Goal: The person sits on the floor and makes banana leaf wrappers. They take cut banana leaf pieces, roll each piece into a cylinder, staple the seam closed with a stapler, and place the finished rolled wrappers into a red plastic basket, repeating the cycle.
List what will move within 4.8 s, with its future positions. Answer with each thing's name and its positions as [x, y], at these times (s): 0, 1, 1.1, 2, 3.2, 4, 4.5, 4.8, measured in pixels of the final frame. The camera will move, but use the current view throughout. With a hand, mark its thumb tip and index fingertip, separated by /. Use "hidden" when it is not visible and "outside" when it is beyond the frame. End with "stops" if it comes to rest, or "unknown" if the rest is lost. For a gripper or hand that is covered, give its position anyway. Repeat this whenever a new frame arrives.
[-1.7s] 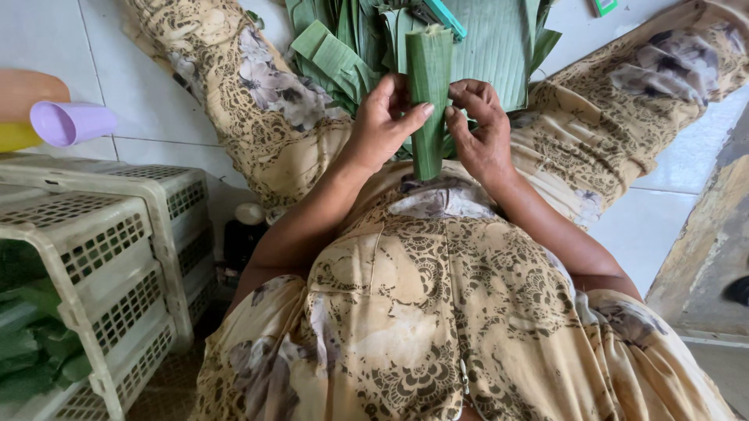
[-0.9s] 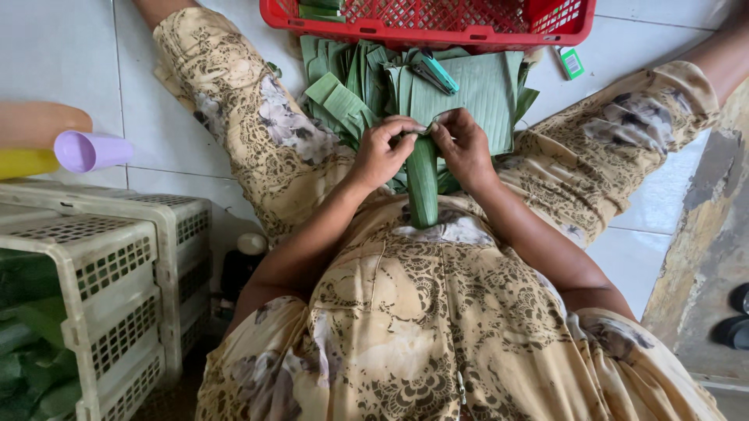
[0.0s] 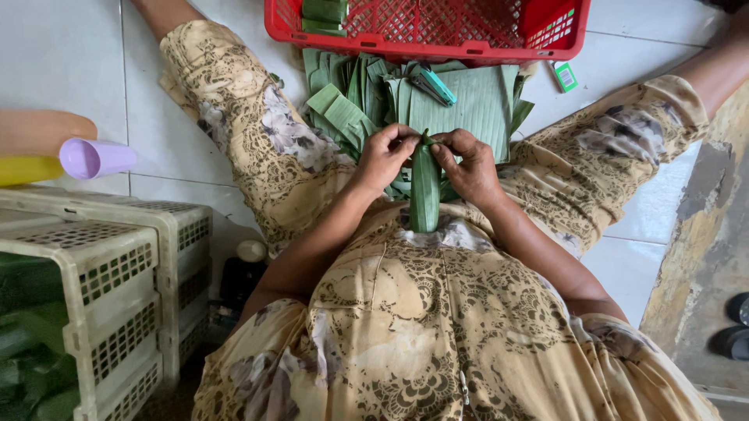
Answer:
rolled banana leaf wrapper: [425, 184] [390, 153] [387, 154] [402, 189] [396, 208] [424, 130] [428, 174] [422, 191]
teal stapler: [433, 84] [434, 74] [437, 84] [452, 172] [437, 188] [464, 164] [465, 155] [458, 162]
left hand: [417, 138]/[421, 138] [376, 112]/[395, 119] [372, 114]/[390, 119] [419, 148]/[421, 148] [422, 174]/[419, 174] [431, 147]/[424, 120] [427, 156]/[432, 146] [414, 171]/[419, 165]
right hand: [435, 149]/[434, 143] [443, 86]/[441, 63] [442, 96]/[445, 75] [433, 188]/[442, 147] [425, 198]/[434, 172] [445, 174]/[451, 143] [443, 155]/[447, 145] [438, 158]/[436, 154]

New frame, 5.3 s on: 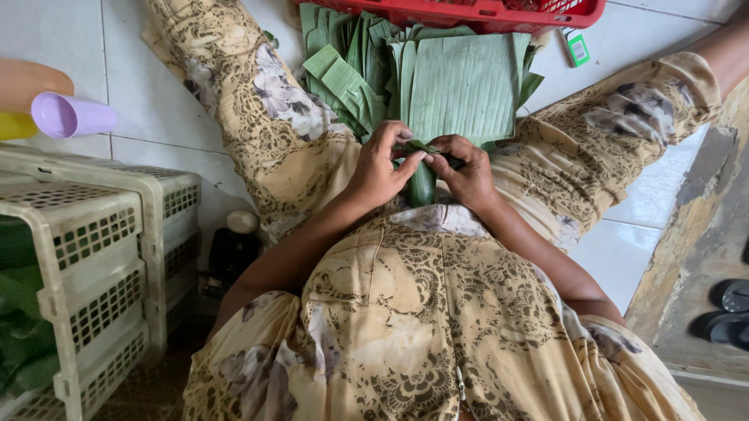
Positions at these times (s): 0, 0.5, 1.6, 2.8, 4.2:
rolled banana leaf wrapper: [420, 175] [418, 177] [403, 171] hidden hidden
teal stapler: [454, 163] [451, 158] [436, 160] [446, 130] [450, 87]
narrow banana leaf strips: [339, 77] [339, 77] [339, 77] [339, 77] [415, 78]
left hand: [420, 155]/[409, 137] [421, 156]/[412, 148] [416, 139]/[412, 139] outside [389, 45]/[394, 27]
right hand: [427, 159]/[431, 149] [429, 152]/[432, 145] [421, 174]/[427, 132] [431, 134]/[436, 113] [412, 83]/[409, 76]

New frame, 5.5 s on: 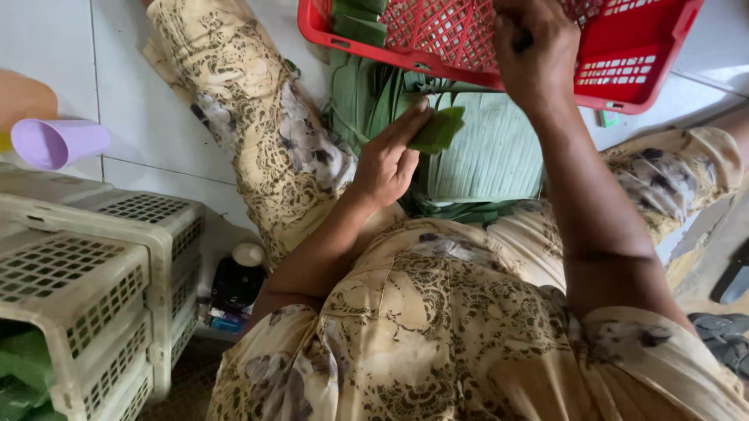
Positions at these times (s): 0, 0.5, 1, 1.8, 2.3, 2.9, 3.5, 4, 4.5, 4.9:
teal stapler: [521, 40] hidden hidden [504, 181] [491, 214] [479, 197] [528, 138] [521, 149] [508, 170] [494, 187]
narrow banana leaf strips: [435, 129] [430, 135] [427, 116] [473, 149] [460, 170] [449, 190] [504, 131] [491, 132] hidden hidden
small banana leaf roll: hidden hidden hidden [462, 157] [452, 173] hidden hidden hidden hidden hidden
large banana leaf sheet: [487, 150] [487, 150] [487, 150] [487, 150] [487, 150] [487, 150] [487, 126] [492, 151] [489, 184] [480, 169]
red plastic basket: [491, 41] [507, 56] [518, 67] stops
left hand: [411, 141]/[421, 113] [420, 146]/[436, 135] [410, 118]/[429, 116] [437, 146]/[455, 141] [442, 151]/[451, 151] [445, 189]/[446, 180] [448, 106]/[435, 100] [454, 135]/[468, 126] [478, 174]/[478, 144] [468, 161]/[462, 134]

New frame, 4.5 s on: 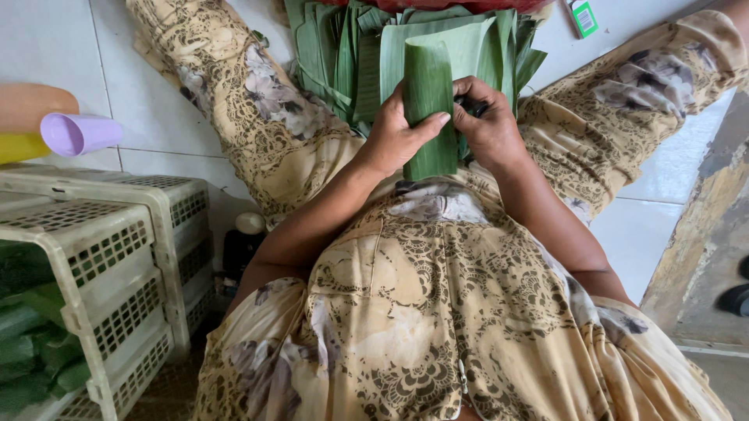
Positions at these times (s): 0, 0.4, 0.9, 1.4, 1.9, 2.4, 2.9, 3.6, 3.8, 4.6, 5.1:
teal stapler: [473, 106] [459, 125] [461, 119] [478, 114] [474, 115] [465, 121] [473, 105] [475, 130] [473, 121] [470, 128] [487, 117]
large banana leaf sheet: [432, 105] [421, 92] [426, 104] [423, 122] [425, 127] [429, 127] [431, 141] [425, 162] [427, 162] [427, 166] [421, 148]
left hand: [441, 115]/[437, 85] [432, 106]/[423, 81] [424, 100]/[420, 72] [426, 118]/[423, 85] [432, 125]/[433, 87] [438, 131]/[438, 83] [441, 114]/[435, 87] [426, 115]/[430, 106] [425, 111]/[431, 104] [437, 121]/[429, 114] [421, 100]/[439, 107]
right hand: [443, 105]/[444, 98] [446, 123]/[439, 95] [432, 120]/[443, 91] [452, 103]/[453, 96] [450, 106]/[456, 105] [453, 122]/[459, 114] [444, 104]/[448, 98] [450, 117]/[450, 107] [444, 118]/[452, 110] [449, 114]/[456, 110] [461, 107]/[459, 110]

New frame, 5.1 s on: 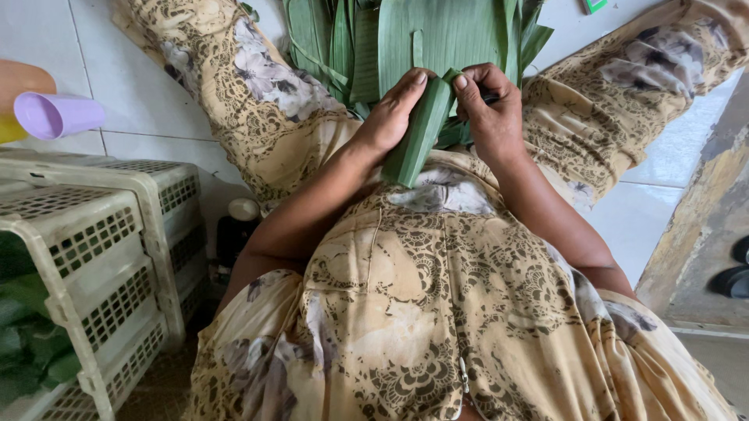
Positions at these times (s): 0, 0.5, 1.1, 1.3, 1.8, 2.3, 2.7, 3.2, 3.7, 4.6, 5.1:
teal stapler: [487, 96] [456, 135] [435, 138] [452, 129] [499, 110] [496, 123] [471, 108] [450, 136] [454, 138] [440, 156] [431, 143]
large banana leaf sheet: [420, 129] [399, 154] [391, 168] [398, 159] [420, 90] [441, 129] [424, 147] [415, 159] [417, 156] [409, 148] [400, 157]
left hand: [419, 78]/[437, 86] [426, 110]/[422, 112] [424, 125]/[418, 126] [416, 117]/[420, 126] [371, 78]/[413, 59] [443, 135]/[443, 92] [419, 116]/[432, 105] [413, 125]/[412, 120] [416, 139]/[404, 118] [409, 110]/[413, 116] [413, 121]/[407, 122]
right hand: [460, 86]/[458, 89] [433, 152]/[447, 100] [423, 149]/[444, 130] [431, 141]/[438, 112] [467, 116]/[478, 77] [463, 125]/[469, 111] [447, 108]/[449, 106] [421, 140]/[427, 117] [429, 132]/[431, 127] [429, 133]/[424, 111] [415, 159]/[425, 115]

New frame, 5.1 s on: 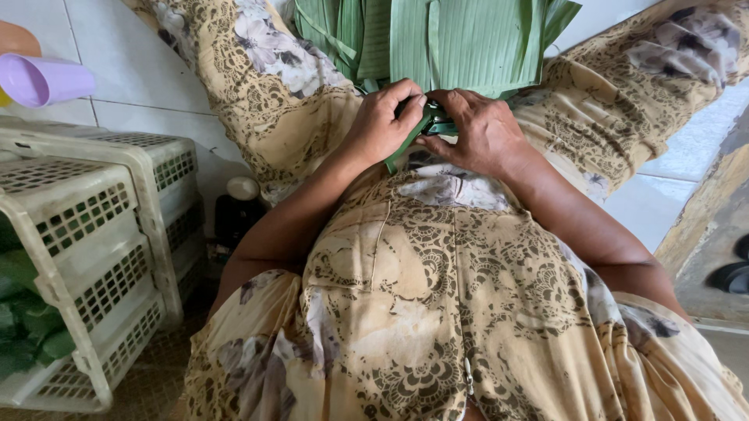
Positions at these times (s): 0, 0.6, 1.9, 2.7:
teal stapler: [440, 124] [426, 118] [512, 14] [512, 14]
large banana leaf sheet: [407, 138] [398, 142] [368, 78] [368, 114]
left hand: [422, 100]/[416, 101] [417, 98]/[413, 98] [346, 54]/[371, 54] [365, 96]/[372, 86]
right hand: [422, 141]/[435, 94] [419, 131]/[433, 106] [450, 119]/[456, 98] [457, 151]/[460, 102]

